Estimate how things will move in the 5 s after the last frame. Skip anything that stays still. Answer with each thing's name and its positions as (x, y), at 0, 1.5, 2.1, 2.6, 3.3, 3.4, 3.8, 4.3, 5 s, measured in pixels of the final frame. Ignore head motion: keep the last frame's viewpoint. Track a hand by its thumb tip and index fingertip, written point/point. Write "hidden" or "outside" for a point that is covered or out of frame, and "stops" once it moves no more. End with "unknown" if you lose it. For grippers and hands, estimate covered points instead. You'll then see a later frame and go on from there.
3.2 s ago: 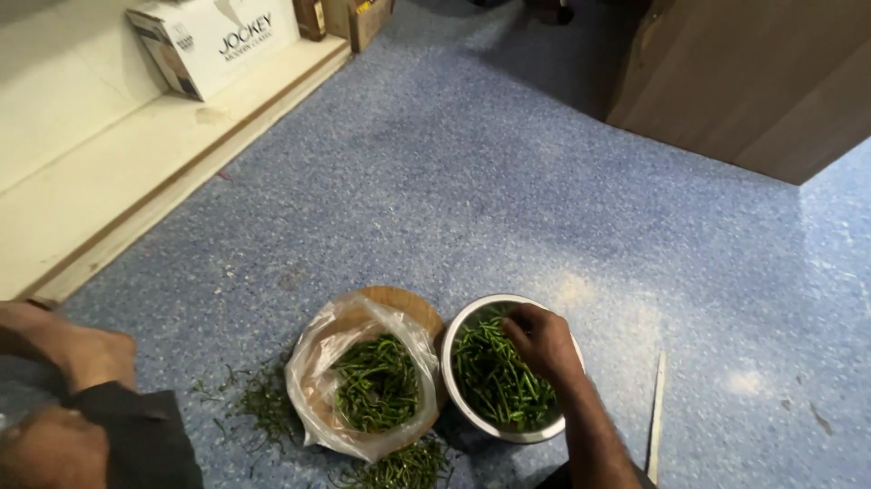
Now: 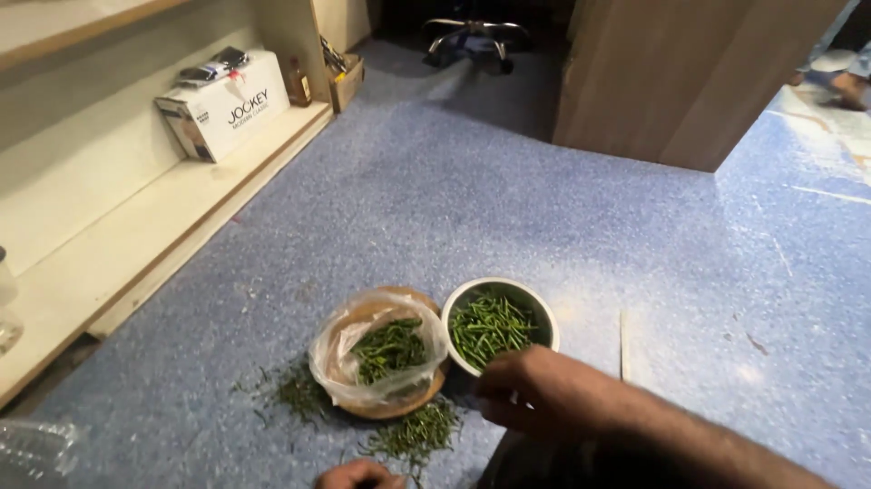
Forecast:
clear plastic bag of green chilies: (378, 350) (378, 350) (361, 331) (370, 346) (361, 343) (363, 340) (365, 334) stops
small bunch of green chilies: hidden hidden hidden hidden hidden hidden (388, 336) (384, 351) (375, 363)
left hand: (397, 477)/(389, 474) (329, 482)/(314, 451) (387, 378)/(379, 367) (383, 396)/(377, 395) (379, 396)/(366, 395) (373, 385)/(360, 384) (392, 386)/(381, 382) (385, 370)/(375, 357) (366, 351)/(371, 352)
right hand: (489, 415)/(476, 401) (424, 436)/(432, 433) (388, 339)/(386, 336) (357, 358)/(347, 345) (372, 351)/(362, 330) (379, 343)/(367, 325) (397, 342)/(397, 341) (387, 355)/(389, 352) (378, 372)/(378, 368)

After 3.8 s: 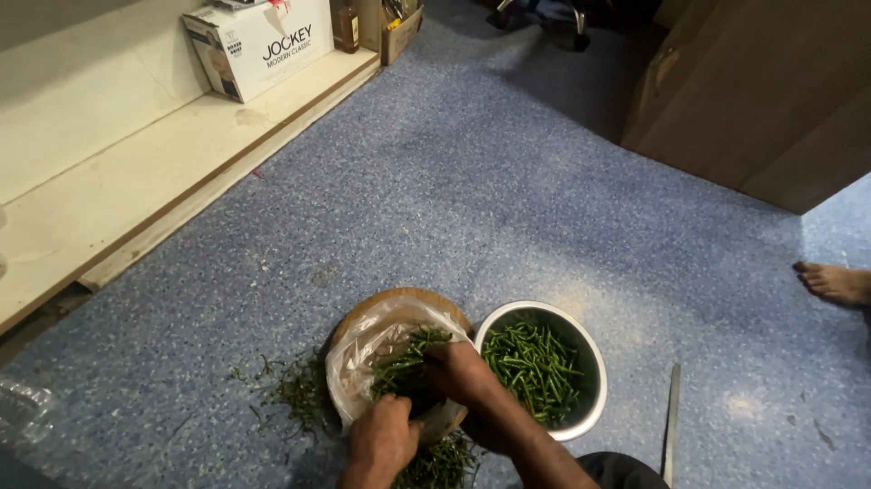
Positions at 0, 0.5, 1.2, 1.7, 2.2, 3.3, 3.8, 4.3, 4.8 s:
small bunch of green chilies: (419, 356) (415, 380) (404, 397) (407, 388) (420, 395) (406, 394) (537, 330) hidden hidden
left hand: (418, 422)/(405, 413) (413, 401)/(402, 380) (394, 378)/(399, 377) (398, 382)/(390, 359) (409, 404)/(411, 390) (395, 390)/(393, 386) (386, 388)/(386, 378) unknown
right hand: (429, 366)/(428, 363) (420, 393)/(422, 386) (409, 416)/(409, 408) (421, 410)/(415, 396) (430, 402)/(423, 398) (418, 404)/(417, 400) (531, 329)/(530, 316) (547, 328)/(547, 323) (416, 406)/(402, 381)

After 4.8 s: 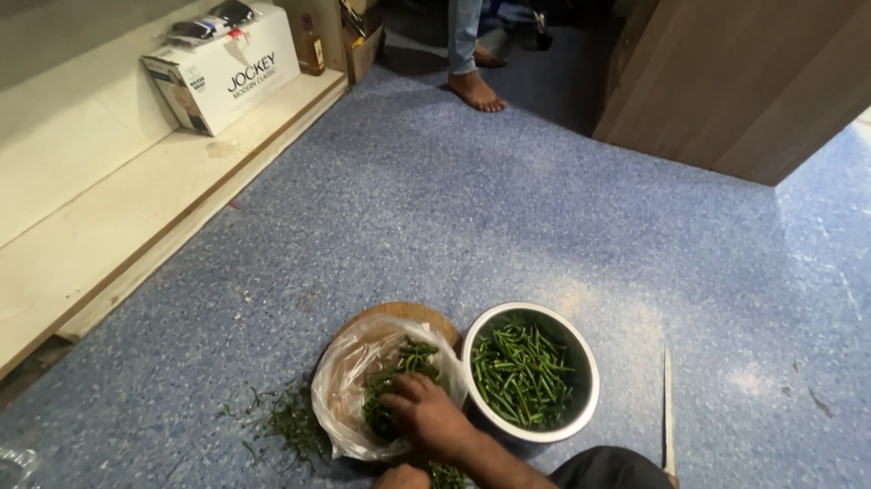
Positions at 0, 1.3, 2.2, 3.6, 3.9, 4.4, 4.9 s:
small bunch of green chilies: hidden (384, 390) (391, 404) (527, 330) (517, 338) (518, 344) hidden
right hand: (401, 422)/(385, 398) (415, 389)/(412, 380) (407, 420)/(399, 408) (522, 331)/(524, 322) (515, 346)/(516, 340) (514, 350)/(515, 346) (446, 377)/(442, 369)

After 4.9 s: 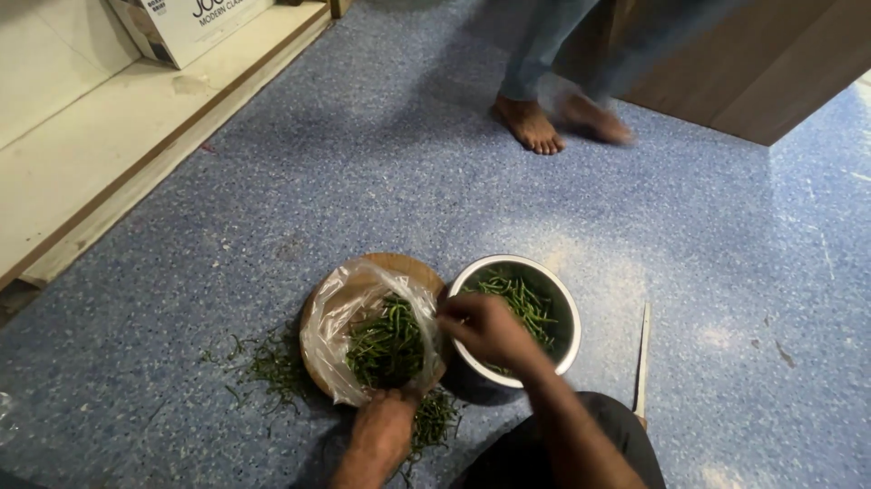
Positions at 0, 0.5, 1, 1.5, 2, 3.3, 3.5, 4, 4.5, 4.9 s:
small bunch of green chilies: hidden hidden hidden (407, 356) (387, 355) (386, 351) (385, 351) (491, 286) hidden hidden
left hand: (400, 419)/(409, 408) (395, 413)/(388, 411) (378, 385)/(381, 354) (373, 366)/(374, 356) (377, 357)/(377, 347) (381, 361)/(378, 357) (379, 360)/(376, 356) (401, 415)/(403, 410) (412, 428)/(402, 422) (422, 397)/(411, 393)
right hand: (439, 327)/(435, 319) (432, 342)/(428, 333) (406, 371)/(401, 351) (416, 361)/(408, 351) (388, 369)/(385, 353) (389, 360)/(384, 340) (388, 363)/(391, 345) (486, 285)/(485, 269) (438, 308)/(438, 298) (407, 326)/(403, 302)

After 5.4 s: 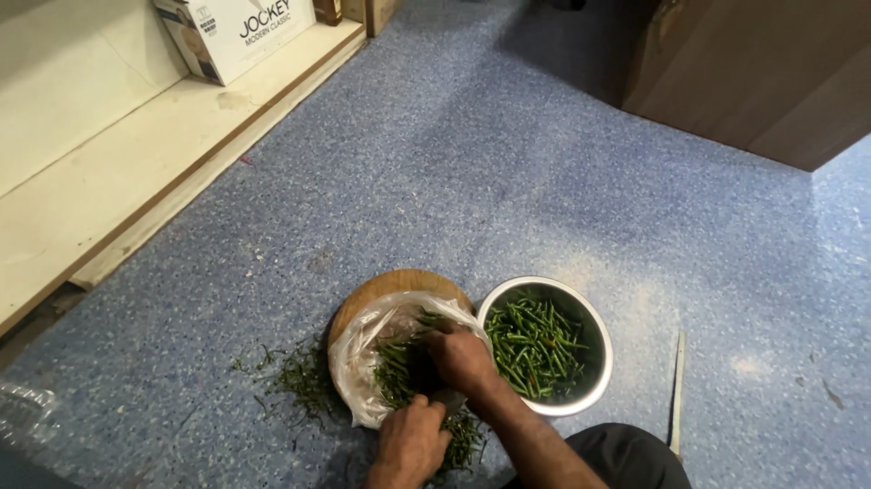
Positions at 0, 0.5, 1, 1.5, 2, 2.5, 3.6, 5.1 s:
small bunch of green chilies: hidden (414, 358) (420, 374) (405, 367) (413, 379) (407, 390) (406, 385) (519, 319)
left hand: (447, 437)/(437, 422) (409, 379)/(393, 356) (417, 391)/(411, 392) (403, 377)/(393, 354) (408, 380)/(405, 378) (402, 390)/(408, 397) (403, 391)/(404, 393) (417, 469)/(432, 458)
right hand: (427, 353)/(424, 341) (427, 366)/(425, 355) (419, 373)/(423, 331) (419, 379)/(417, 360) (417, 394)/(409, 377) (414, 410)/(407, 379) (411, 394)/(403, 388) (513, 332)/(516, 325)

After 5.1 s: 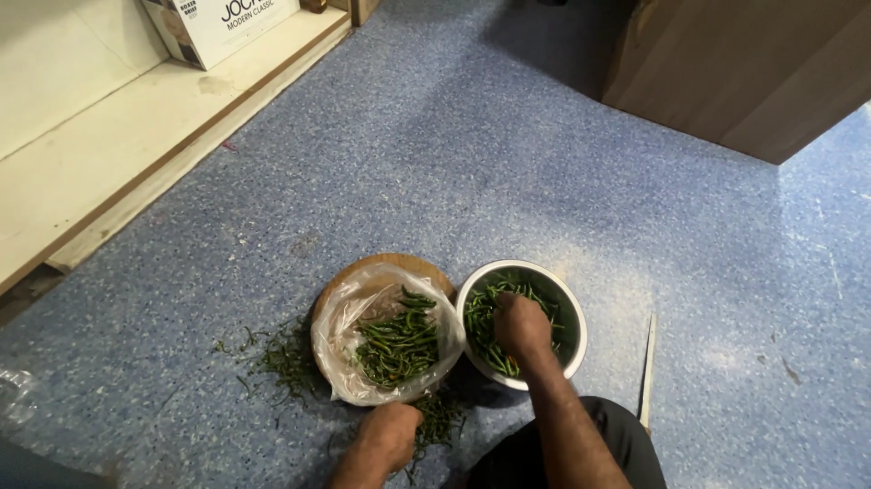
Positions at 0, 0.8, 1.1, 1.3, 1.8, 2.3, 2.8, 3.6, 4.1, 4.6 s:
small bunch of green chilies: hidden hidden hidden (399, 343) (397, 348) (396, 353) (395, 359) (392, 350) (490, 289) (503, 303)
left hand: (400, 441)/(415, 431) (426, 420)/(418, 410) (418, 386)/(412, 382) (400, 359)/(392, 346) (387, 349)/(389, 344) (389, 355)/(392, 353) (388, 361)/(391, 365) (382, 355)/(388, 357) (413, 387)/(415, 385) (406, 433)/(408, 430)
right hand: (495, 311)/(497, 304) (422, 364)/(425, 344) (422, 352)/(425, 342) (411, 347)/(408, 326) (404, 353)/(400, 339) (407, 358)/(399, 336) (407, 368)/(395, 353) (402, 356)/(394, 351) (487, 291)/(487, 283) (499, 306)/(500, 302)

